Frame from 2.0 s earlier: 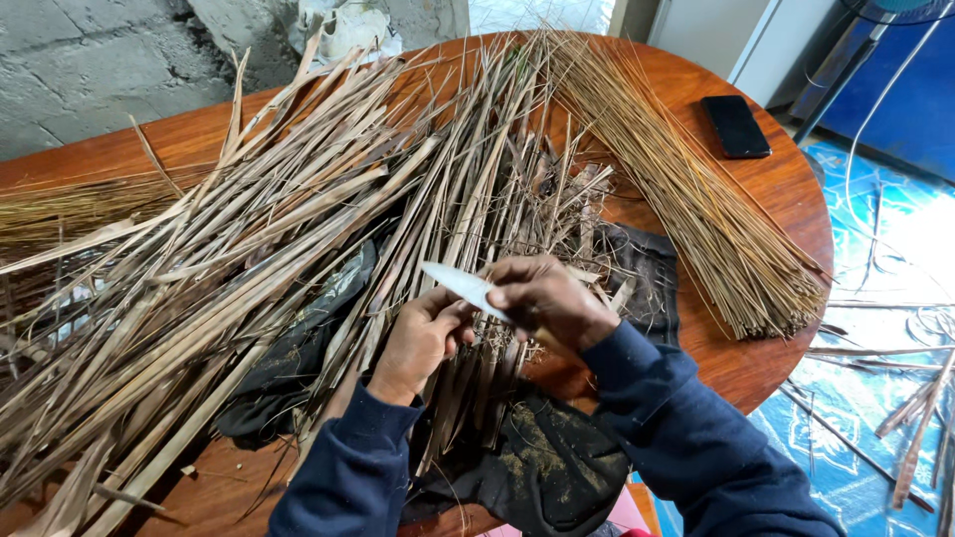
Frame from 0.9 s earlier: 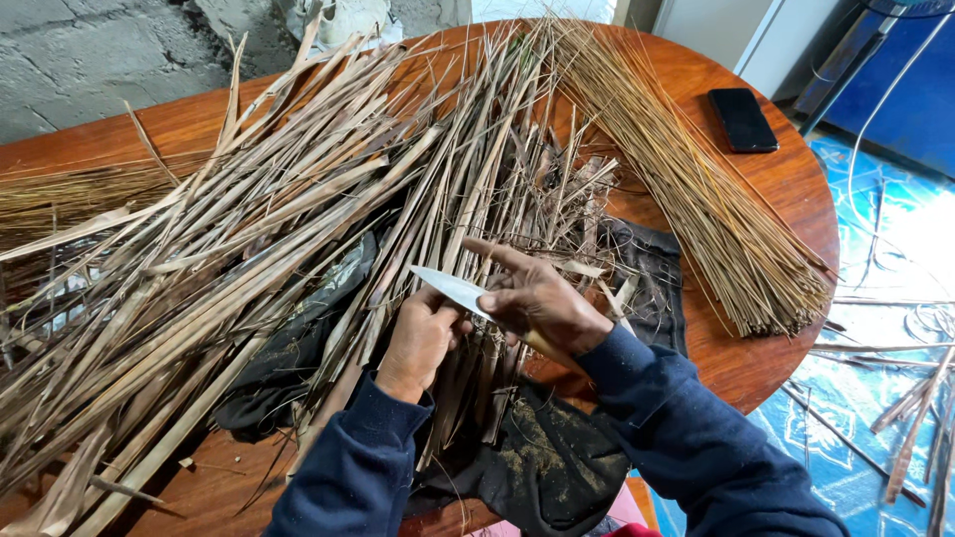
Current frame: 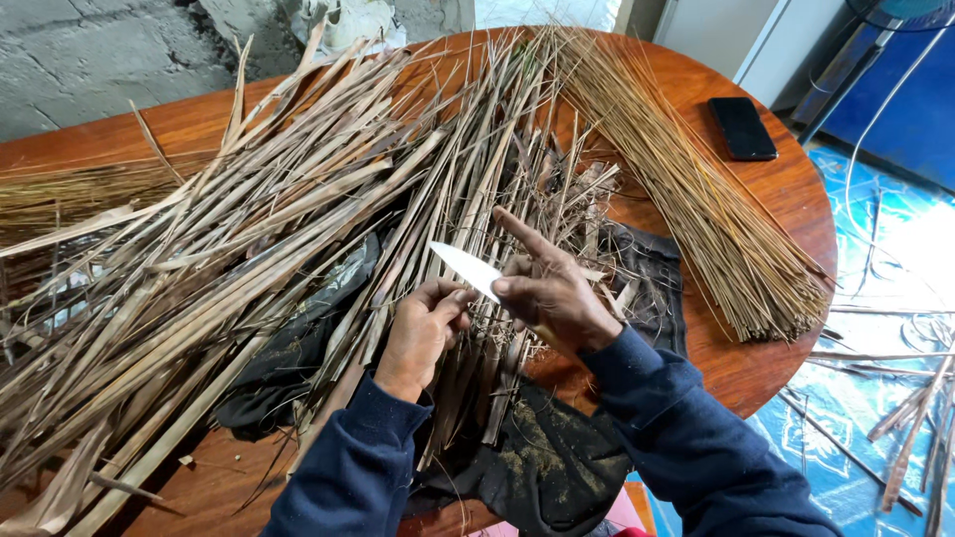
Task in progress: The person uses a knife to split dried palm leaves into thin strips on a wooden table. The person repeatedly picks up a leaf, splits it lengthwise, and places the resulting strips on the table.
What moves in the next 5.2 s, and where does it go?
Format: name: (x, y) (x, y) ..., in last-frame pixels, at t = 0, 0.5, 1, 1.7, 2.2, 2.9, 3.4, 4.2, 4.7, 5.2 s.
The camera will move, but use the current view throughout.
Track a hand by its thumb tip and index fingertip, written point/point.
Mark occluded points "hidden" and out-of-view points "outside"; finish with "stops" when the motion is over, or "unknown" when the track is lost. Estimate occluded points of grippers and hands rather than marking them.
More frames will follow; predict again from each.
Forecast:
knife with orange handle: (522, 301) (517, 305) (542, 293) (521, 303) (536, 289) (565, 269) (537, 300) (527, 310) (566, 276) (559, 293)
thin palm leaf midrib: (477, 301) (476, 303) (494, 289) (480, 292) (495, 295) (508, 301) (501, 304) (491, 302) (508, 304) (512, 309)
left hand: (467, 286)/(474, 289) (462, 294)/(468, 296) (473, 301)/(477, 306) (460, 295)/(470, 297) (472, 301)/(481, 305) (482, 309)/(490, 313) (479, 300)/(487, 304) (472, 301)/(484, 308) (472, 301)/(482, 306) (482, 304)/(493, 311)
right hand: (498, 280)/(503, 216) (494, 286)/(505, 211) (521, 255)/(518, 225) (503, 275)/(499, 221) (517, 255)/(515, 213) (555, 228)/(548, 206) (517, 266)/(502, 242) (501, 294)/(483, 253) (551, 253)/(533, 226) (534, 258)/(534, 256)

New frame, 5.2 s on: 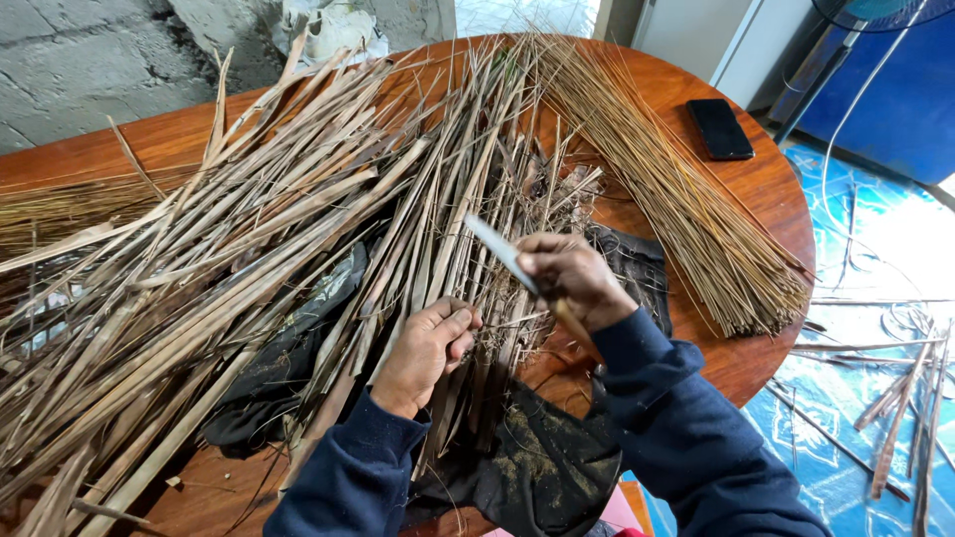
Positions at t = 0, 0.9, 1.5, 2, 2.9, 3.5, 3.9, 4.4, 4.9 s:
knife with orange handle: (546, 295) (589, 267) (552, 286) (527, 303) (514, 318) (528, 310) (540, 293) (511, 311) (519, 304)
thin palm leaf midrib: (500, 313) (510, 306) (503, 321) (490, 317) (474, 315) (485, 311) (491, 319) (463, 307) (468, 302)
left hand: (470, 310)/(481, 316) (470, 311)/(479, 322) (471, 313)/(481, 324) (467, 314)/(479, 320) (455, 302)/(470, 315) (467, 310)/(477, 320) (468, 314)/(478, 329) (438, 299)/(456, 309) (451, 302)/(464, 311)
right hand: (521, 262)/(520, 260) (573, 215)/(571, 213) (531, 257)/(535, 256) (504, 277)/(490, 239) (488, 298)/(476, 257) (500, 280)/(492, 263) (520, 253)/(511, 250) (483, 338)/(471, 244) (483, 316)/(475, 246)

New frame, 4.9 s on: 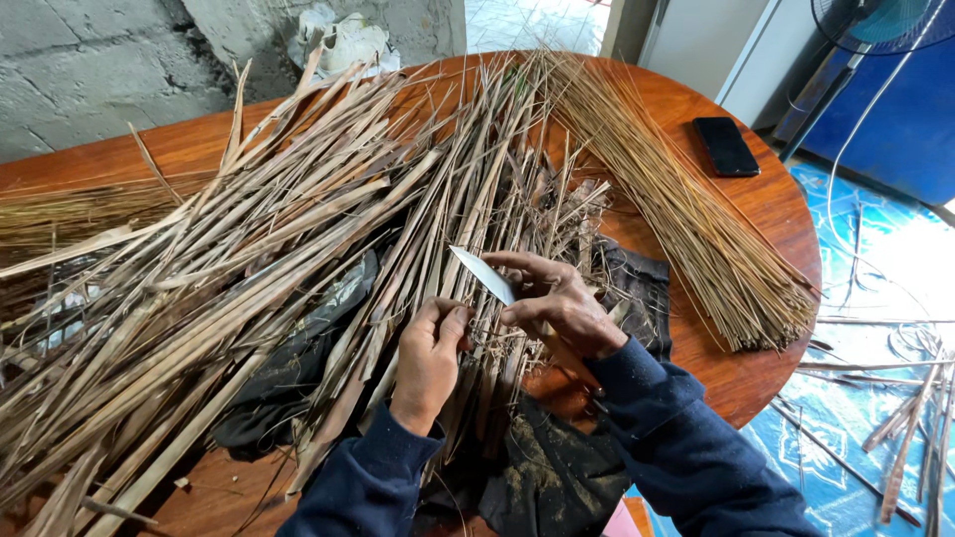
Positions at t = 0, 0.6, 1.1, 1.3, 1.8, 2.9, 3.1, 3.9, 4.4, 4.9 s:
knife with orange handle: (527, 312) (528, 320) (543, 299) (524, 319) (521, 343) (522, 341) (522, 341) (522, 341) (508, 331) (511, 328)
thin palm leaf midrib: (477, 309) (483, 316) (486, 314) (465, 301) (469, 310) (827, 322) (781, 304) hidden hidden hidden
left hand: (460, 308)/(473, 318) (461, 312)/(474, 320) (460, 311)/(472, 322) (446, 308)/(453, 306) (446, 312)/(450, 308) (354, 273)/(305, 230) (372, 275)/(344, 237) (297, 266)/(287, 258) (382, 317)/(376, 309) (380, 323)/(369, 304)
right hand: (493, 322)/(486, 254) (502, 335)/(488, 239) (515, 293)/(516, 235) (492, 319)/(481, 271) (501, 309)/(511, 313) (847, 335)/(844, 335) (809, 323)/(804, 319) (765, 319)/(774, 293) (485, 348)/(480, 307) (482, 338)/(479, 296)

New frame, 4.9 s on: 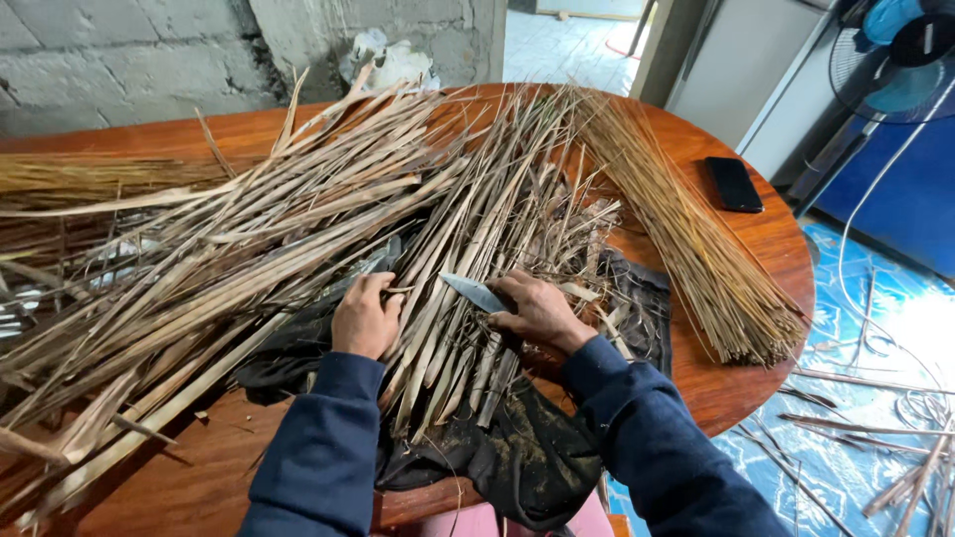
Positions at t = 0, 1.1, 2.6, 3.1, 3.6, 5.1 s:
pale dried leaf strip: hidden hidden (401, 432) (401, 432) (345, 432) (417, 321)
left hand: (397, 298)/(390, 280) (398, 352)/(382, 322) (486, 217)/(472, 183) (382, 458)/(362, 466) (281, 460)/(299, 452) (462, 341)/(463, 300)
right hand: (489, 322)/(490, 284) (492, 322)/(489, 286) (458, 351)/(447, 324) (476, 313)/(493, 301) (500, 315)/(492, 289) (504, 309)/(496, 282)

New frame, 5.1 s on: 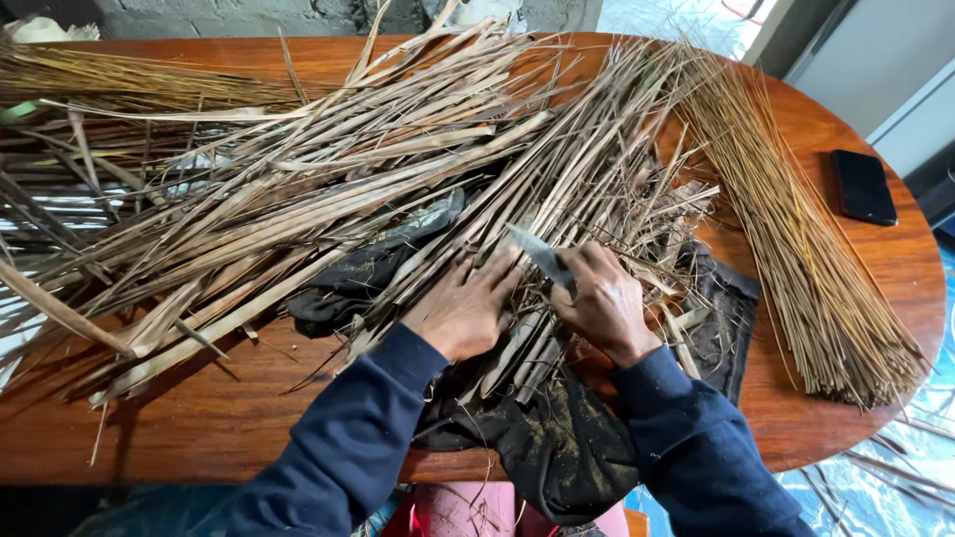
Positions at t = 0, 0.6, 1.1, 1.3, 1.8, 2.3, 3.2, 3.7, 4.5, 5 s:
knife with orange handle: (575, 286) (585, 290) (585, 285) (590, 281) (602, 274) (599, 289) (663, 266) (674, 260) (646, 275) (619, 288)
pale dried leaf strip: (475, 291) (555, 228) stops
long folded dried palm leaf: (358, 216) (358, 216) (359, 187) (360, 182) (444, 194) (540, 246) (398, 193) (390, 169) (388, 193) (377, 204)
left hand: (514, 315)/(522, 272) (370, 194)/(371, 180) (366, 198)/(367, 191) (368, 169)/(371, 162) (450, 199)/(451, 191) (534, 253)/(540, 253) (390, 198)/(398, 203) (381, 152)/(385, 162) (555, 247)/(560, 241) (572, 244)/(586, 209)
right hand: (565, 289)/(561, 258) (563, 297)/(564, 271) (561, 283)/(567, 269) (566, 274)/(575, 266) (572, 268)/(576, 236) (584, 275)/(571, 235) (700, 206)/(684, 222) (705, 207)/(689, 216) (656, 233)/(648, 231) (621, 253)/(607, 245)

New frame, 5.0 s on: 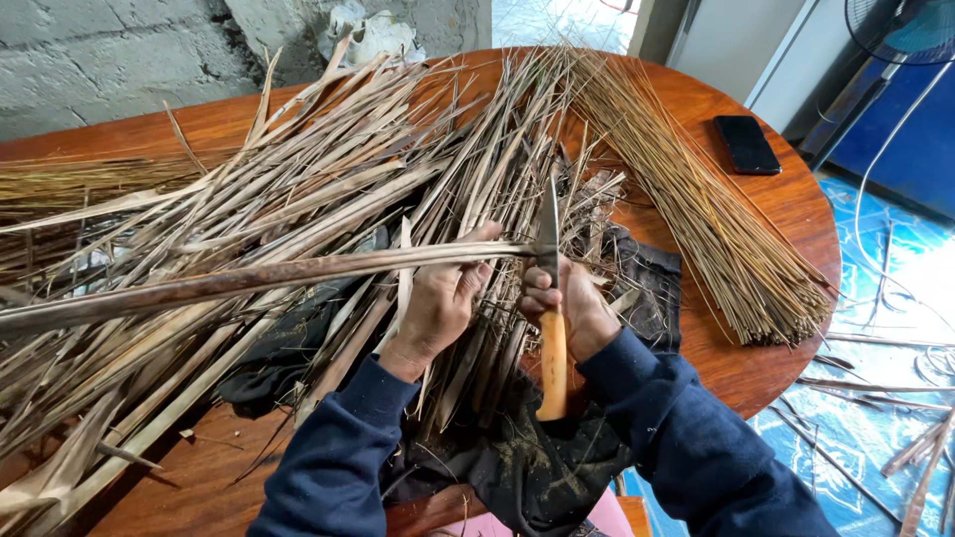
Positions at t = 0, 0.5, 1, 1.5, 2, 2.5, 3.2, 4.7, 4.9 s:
knife with orange handle: (551, 291) (532, 314) (529, 338) (526, 347) (532, 348) (531, 339) (527, 344) (560, 299) (569, 285)
long folded dried palm leaf: (269, 276) (363, 130) (525, 140) (557, 156) (562, 165) (537, 157) (464, 140) (579, 179) (627, 172)
left hand: (489, 263)/(494, 226) (421, 231)/(437, 237) (455, 271)/(467, 279) (459, 290)/(478, 269) (465, 288)/(482, 268) (472, 303)/(485, 279) (432, 271)/(445, 270) (457, 298)/(462, 288) (397, 287)/(399, 283)
right hand: (544, 257)/(529, 252) (524, 252)/(501, 264) (499, 291)/(477, 258) (489, 309)/(468, 269) (495, 313)/(466, 272) (495, 302)/(472, 259) (487, 307)/(472, 271) (536, 246)/(532, 215) (551, 231)/(554, 203)

